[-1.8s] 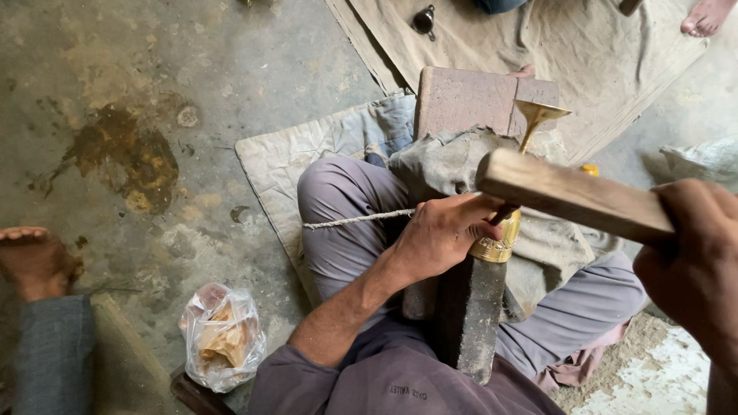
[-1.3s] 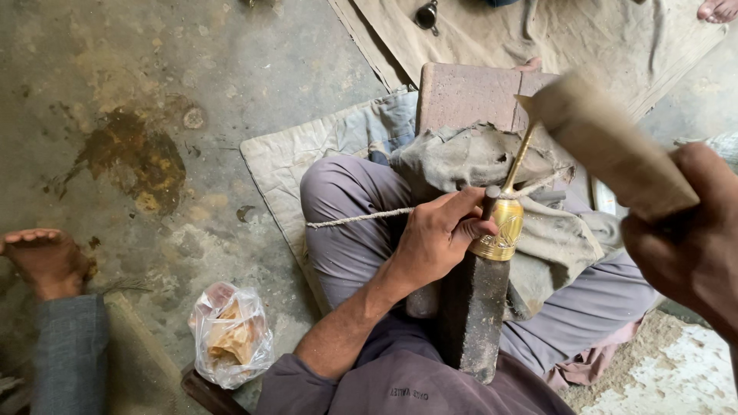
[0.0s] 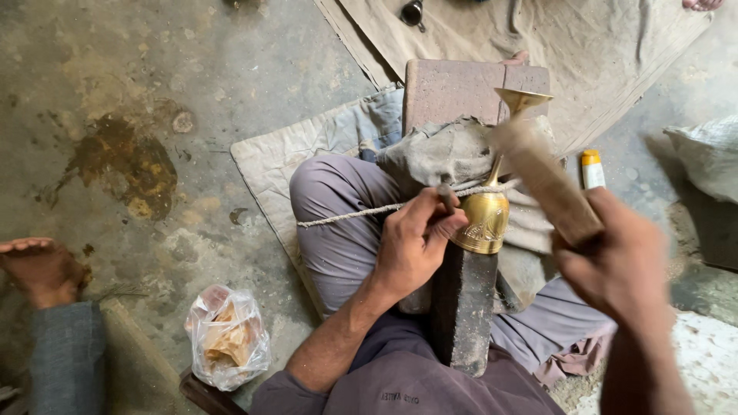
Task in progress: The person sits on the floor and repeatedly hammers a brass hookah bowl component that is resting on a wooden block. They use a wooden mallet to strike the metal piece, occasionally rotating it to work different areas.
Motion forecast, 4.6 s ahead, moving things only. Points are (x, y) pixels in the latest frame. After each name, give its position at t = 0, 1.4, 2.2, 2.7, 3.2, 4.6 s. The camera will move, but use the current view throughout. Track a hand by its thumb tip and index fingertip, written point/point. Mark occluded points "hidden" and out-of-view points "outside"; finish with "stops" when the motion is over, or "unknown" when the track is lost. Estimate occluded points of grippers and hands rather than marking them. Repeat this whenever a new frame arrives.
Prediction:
wooden mallet stick: (551, 184) (605, 138) (613, 178) (591, 244) (664, 261) (583, 224)
small metal chisel: (447, 202) (473, 209) (500, 207) (537, 208) (546, 220) (492, 212)
left hand: (465, 217)/(456, 206) (499, 217)/(478, 198) (518, 225)/(503, 194) (528, 223)/(553, 192) (526, 237)/(555, 208) (512, 224)/(503, 193)
right hand: (556, 237)/(574, 202) (644, 226)/(679, 175) (682, 232)/(680, 203) (614, 282)/(632, 264) (604, 292)/(641, 268) (669, 266)/(675, 225)

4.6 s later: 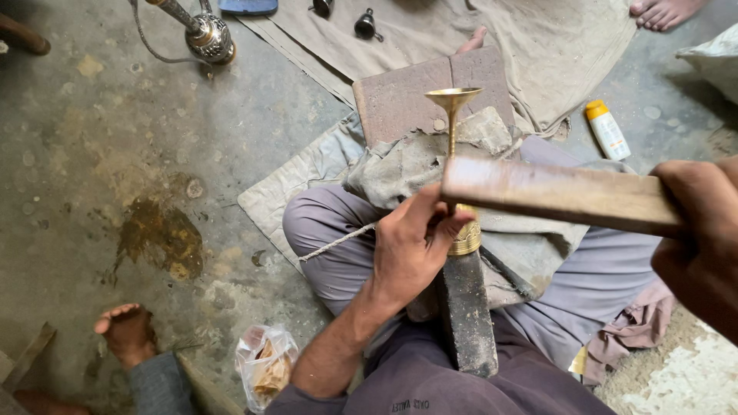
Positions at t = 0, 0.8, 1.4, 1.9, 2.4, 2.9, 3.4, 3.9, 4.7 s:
wooden mallet stick: (565, 194) (601, 159) (677, 174) (577, 261) (706, 189) (590, 193) (673, 211) (671, 228) (623, 220)
small metal chisel: (450, 210) (474, 193) (515, 186) (532, 225) (483, 197) (458, 193) (521, 209) (528, 210) (523, 200)
left hand: (472, 218)/(457, 188) (489, 211)/(474, 183) (505, 209)/(511, 176) (516, 224)/(532, 220) (486, 222)/(479, 186) (479, 200)/(463, 180) (500, 224)/(531, 195) (506, 226)/(543, 195) (498, 219)/(524, 188)
right hand: (672, 221)/(665, 175) (668, 176)/(676, 136) (622, 245)/(641, 218) (560, 294)/(571, 282) (641, 231)/(650, 231) (678, 220)/(665, 178) (615, 263)/(648, 245) (610, 273)/(638, 263) (627, 263)/(643, 227)

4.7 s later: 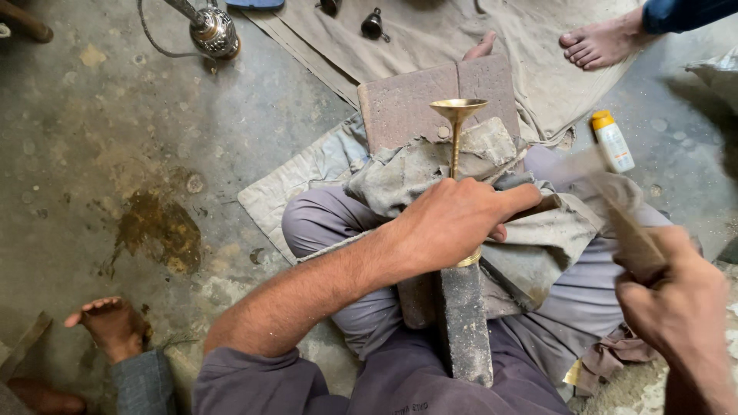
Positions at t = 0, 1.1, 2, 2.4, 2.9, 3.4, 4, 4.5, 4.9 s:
wooden mallet stick: (628, 231) (683, 129) (668, 257) (578, 189) (508, 228) (475, 214) (686, 194) (673, 296) (683, 266)
small metal chisel: (528, 209) (455, 207) (462, 200) (419, 222) hidden hidden (492, 214) (538, 258) (519, 238)
left hand: (502, 226)/(530, 197) (477, 229)/(459, 197) (480, 216)/(475, 192) (449, 230)/(432, 218) (452, 229)/(447, 218) (459, 235)/(434, 213) (477, 224)/(503, 191) (504, 245)/(550, 249) (483, 240)/(526, 226)
right hand: (631, 275)/(648, 239) (659, 211)/(681, 173) (645, 289)/(668, 258) (663, 219)/(681, 165) (617, 233)/(606, 179) (582, 201)/(568, 158) (672, 268)/(681, 260) (639, 289)/(664, 280) (617, 265)/(645, 250)

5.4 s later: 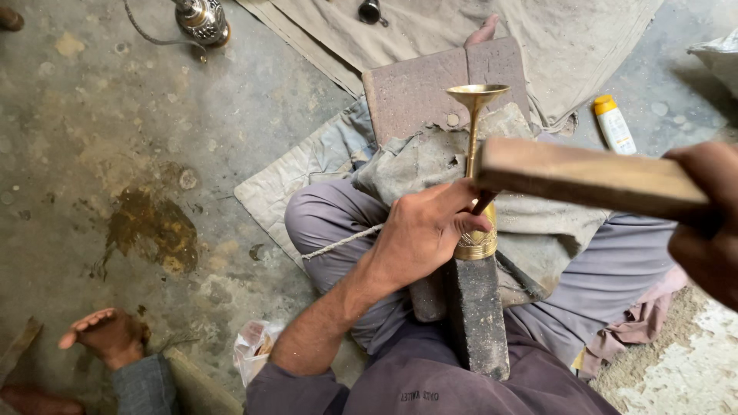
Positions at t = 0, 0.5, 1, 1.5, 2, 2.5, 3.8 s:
wooden mallet stick: (594, 181) (531, 180) (549, 104) (536, 110) (548, 153) (605, 129) (668, 196)
small metal chisel: (481, 204) (429, 219) (434, 190) (445, 191) (456, 198) (467, 201) (483, 163)
left hand: (474, 214)/(491, 189) (462, 216)/(445, 198) (466, 199)/(445, 195) (473, 199)/(450, 196) (481, 207)/(460, 191) (488, 211)/(468, 195) (506, 184)/(488, 155)
right hand: (693, 217)/(663, 167) (670, 183)/(627, 136) (662, 142)/(649, 79) (648, 144)/(631, 98) (667, 155)/(651, 125) (700, 167)/(675, 130) (671, 251)/(679, 236)

